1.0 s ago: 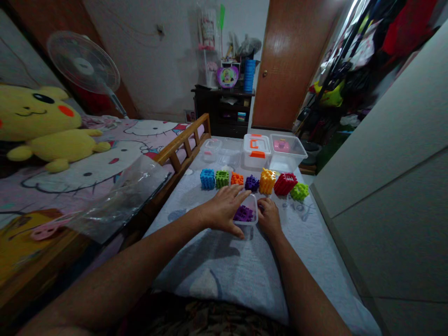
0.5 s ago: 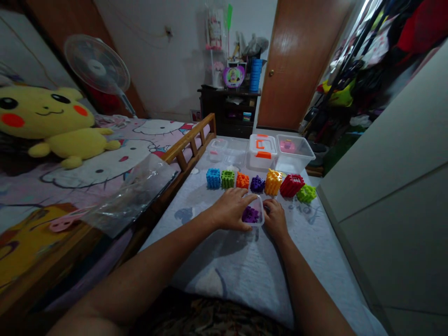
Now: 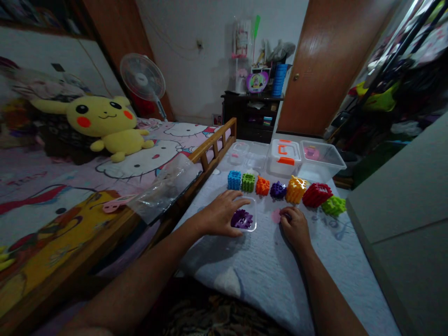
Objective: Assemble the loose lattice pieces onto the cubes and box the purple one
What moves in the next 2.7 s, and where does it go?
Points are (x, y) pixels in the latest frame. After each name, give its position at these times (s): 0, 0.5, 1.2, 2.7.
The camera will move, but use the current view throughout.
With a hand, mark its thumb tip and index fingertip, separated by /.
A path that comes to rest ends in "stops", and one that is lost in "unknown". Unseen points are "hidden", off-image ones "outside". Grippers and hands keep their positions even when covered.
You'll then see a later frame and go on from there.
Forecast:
small clear plastic box with purple lattice pieces: (243, 216) (216, 208) (210, 208) (204, 194)
left hand: (240, 236)/(252, 205) (212, 222)/(224, 195) (222, 225)/(187, 205) (213, 201)/(190, 182)

